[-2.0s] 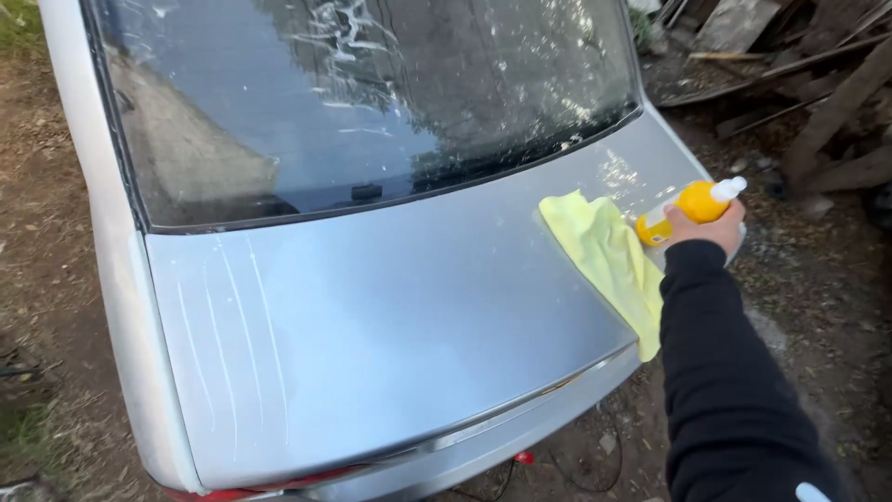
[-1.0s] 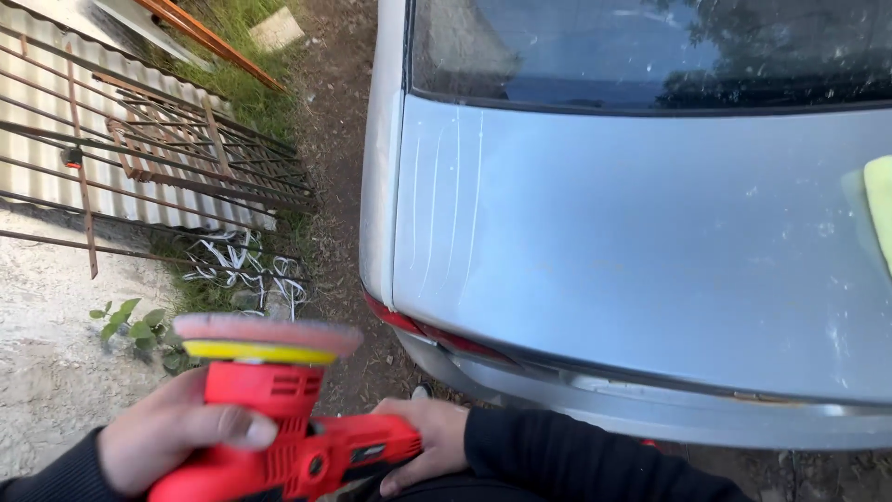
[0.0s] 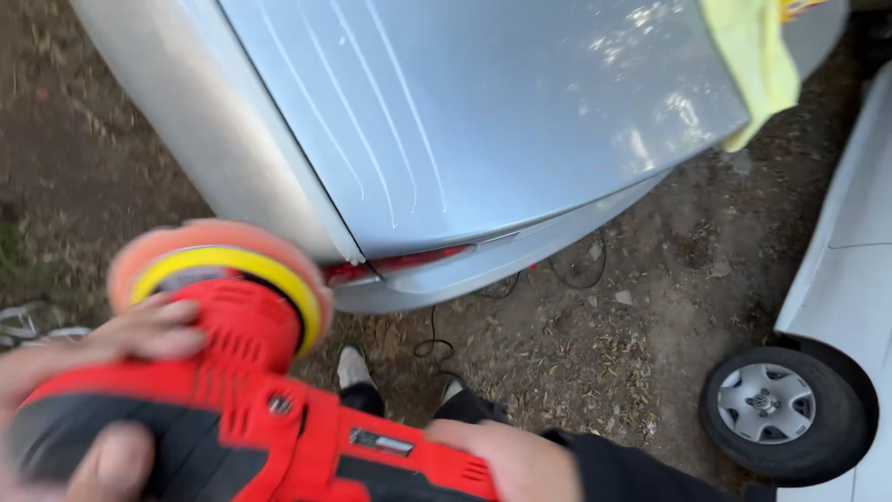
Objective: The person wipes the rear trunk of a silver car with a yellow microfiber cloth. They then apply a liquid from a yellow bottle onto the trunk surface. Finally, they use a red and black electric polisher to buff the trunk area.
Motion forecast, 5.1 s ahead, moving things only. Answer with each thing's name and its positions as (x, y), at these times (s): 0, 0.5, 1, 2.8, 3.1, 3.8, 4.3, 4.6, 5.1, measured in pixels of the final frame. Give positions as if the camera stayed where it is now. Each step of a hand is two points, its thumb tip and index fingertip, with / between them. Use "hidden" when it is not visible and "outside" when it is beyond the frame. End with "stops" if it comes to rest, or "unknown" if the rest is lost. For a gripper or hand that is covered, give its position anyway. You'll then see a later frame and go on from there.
red and black electric polisher: (251, 418) (439, 279) (476, 257) (459, 191) (473, 188) (390, 56) (440, 66) (454, 84) (432, 151)
left hand: (170, 448)/(135, 367) (348, 152)/(343, 137) (462, 129)/(445, 114) (418, 83)/(413, 75) (460, 124)/(394, 47) (402, 8)/outside (454, 10)/outside (476, 36)/outside (429, 90)/(394, 24)
right hand: outside/(395, 491) (578, 426)/(528, 344) (533, 372)/(509, 325) (503, 257)/(495, 237) (526, 315)/(524, 284) (422, 151)/(431, 127) (462, 158)/(465, 145) (470, 174)/(477, 162) (463, 244)/(464, 214)

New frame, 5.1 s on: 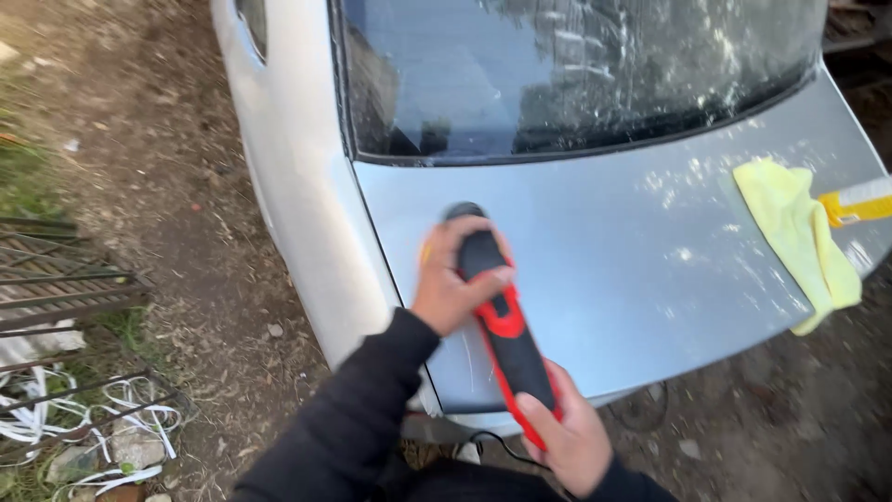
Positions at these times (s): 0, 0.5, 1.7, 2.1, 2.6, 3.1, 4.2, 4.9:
red and black electric polisher: (502, 315) (478, 327) (475, 425) (593, 403) (549, 249) (513, 278) (494, 241) (438, 229)
left hand: (504, 272)/(480, 223) (462, 268)/(460, 242) (432, 384)/(402, 320) (579, 351)/(551, 295) (552, 168)/(538, 145) (507, 204)/(497, 184) (483, 162)/(476, 139) (419, 159)/(419, 135)
right hand: (524, 400)/(525, 363) (504, 415)/(500, 370) outside/(533, 452) (627, 496)/(608, 445) (561, 322)/(549, 321) (538, 412)/(547, 327) (514, 323)/(511, 306) (467, 313)/(462, 290)

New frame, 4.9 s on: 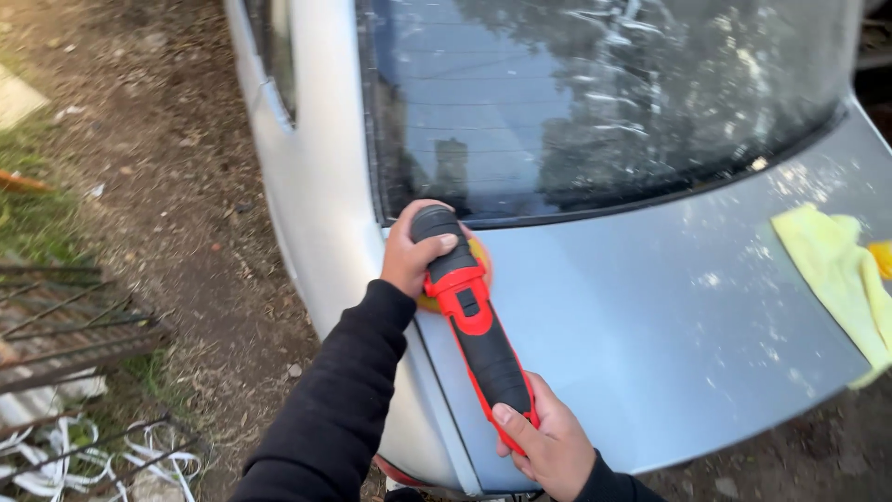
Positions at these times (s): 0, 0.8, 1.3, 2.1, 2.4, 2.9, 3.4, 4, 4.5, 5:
red and black electric polisher: (470, 312) (549, 312) (582, 346) (468, 368) (470, 403) (564, 403) (595, 415) (506, 418) (547, 424) (625, 456)
left hand: (450, 240)/(449, 211) (541, 237)/(540, 210) (596, 271)/(592, 245) (450, 296)/(452, 259) (449, 330)/(451, 291) (561, 334)/(555, 298) (612, 353)/(606, 319) (487, 350)/(490, 308) (540, 352)/(537, 314) (643, 383)/(637, 347)
right hand: (501, 408)/(494, 374) (566, 407)/(554, 387) (579, 441)/(572, 417) (493, 478)/(486, 431) outside/(488, 474) outside/(568, 476) outside/(597, 476) outside/(518, 480) outside/(549, 480) outside

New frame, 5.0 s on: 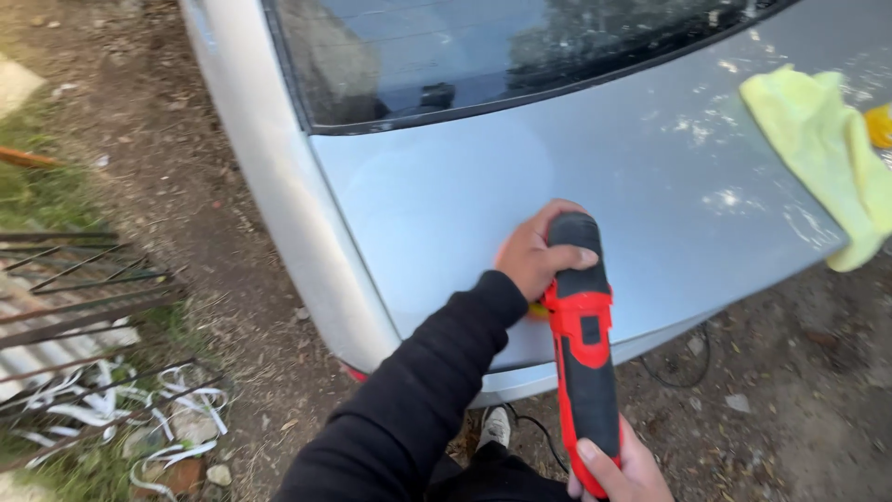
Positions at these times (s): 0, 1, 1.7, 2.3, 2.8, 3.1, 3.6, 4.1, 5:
red and black electric polisher: (584, 337) (467, 388) (588, 359) (542, 374) (463, 403) (461, 424) (554, 415) (618, 355) (540, 207)
left hand: (590, 257)/(586, 224) (435, 323)/(433, 277) (583, 282)/(581, 245) (532, 294)/(532, 259) (447, 330)/(448, 285) (437, 364)/(438, 312) (545, 347)/(544, 299) (624, 280)/(622, 247) (537, 116)/(537, 95)
right hand: (585, 445)/(579, 402) outside/(500, 448) (604, 473)/(585, 414) (558, 487)/(543, 435) outside/(486, 455) outside/(490, 484) outside/(565, 470) (629, 464)/(610, 410) (547, 290)/(537, 294)

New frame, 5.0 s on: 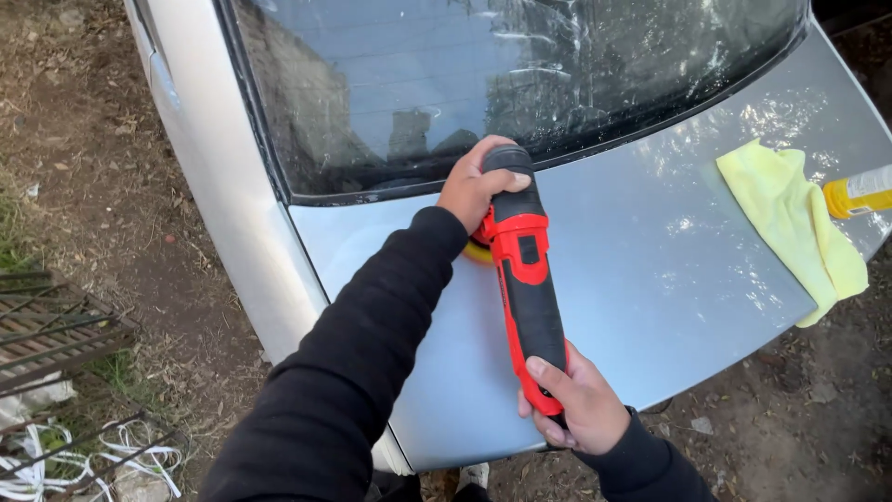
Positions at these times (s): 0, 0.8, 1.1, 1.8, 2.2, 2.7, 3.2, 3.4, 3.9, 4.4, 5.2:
red and black electric polisher: (525, 271) (542, 435) (525, 422) (468, 284) (478, 344) (506, 443) (471, 401) (458, 364) (411, 277) (446, 291) (411, 272)
left hand: (521, 179)/(519, 154) (534, 378)/(528, 336) (518, 365)/(512, 323) (454, 196)/(456, 169) (453, 261)/(449, 227) (475, 392)/(466, 349) (437, 341)/(435, 299) (421, 292)/(422, 257) (385, 198)/(385, 167) (411, 207)/(406, 178) (379, 197)/(388, 164)
right hand: (536, 359)/(523, 358) outside/(556, 462) outside/(535, 454) (480, 378)/(473, 375) (506, 449)/(491, 420) outside/(531, 472) outside/(502, 447) (492, 470)/(483, 416) (432, 375)/(430, 349) (477, 386)/(476, 367) (438, 372)/(433, 354)

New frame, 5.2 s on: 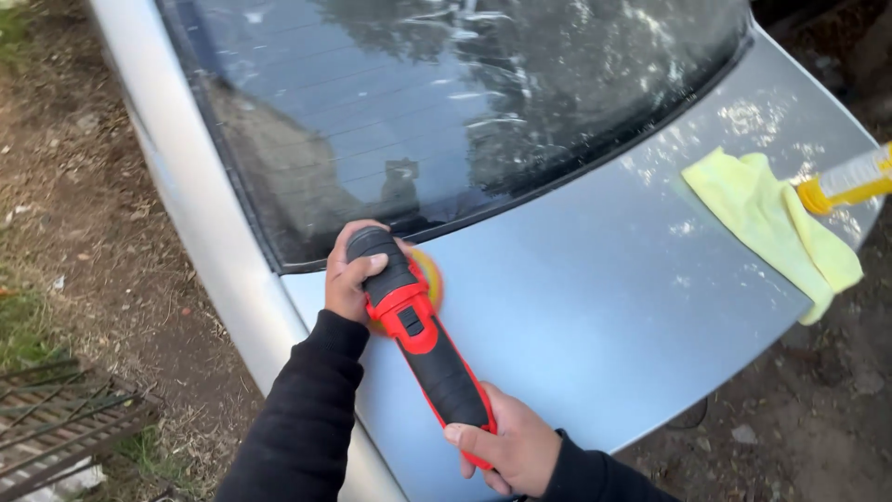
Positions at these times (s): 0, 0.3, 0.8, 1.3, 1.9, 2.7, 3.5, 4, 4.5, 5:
red and black electric polisher: (415, 330) (490, 301) (556, 306) (407, 380) (464, 392) (524, 388) (443, 461) (577, 416) (567, 453) outside
left hand: (377, 262)/(383, 228) (462, 229)/(465, 201) (546, 226)/(547, 200) (372, 306)/(380, 268) (421, 323)/(420, 285) (510, 305)/(508, 277) (400, 391)/(398, 346) (556, 347)/(545, 311) (554, 382)/(548, 345) (418, 461)/(414, 409)
right hand: (451, 431)/(446, 410) (521, 398)/(512, 388) (562, 407)/(551, 398) (441, 496)/(432, 444) outside/(497, 454) (540, 490)/(525, 463) outside outside/(600, 486) outside outside

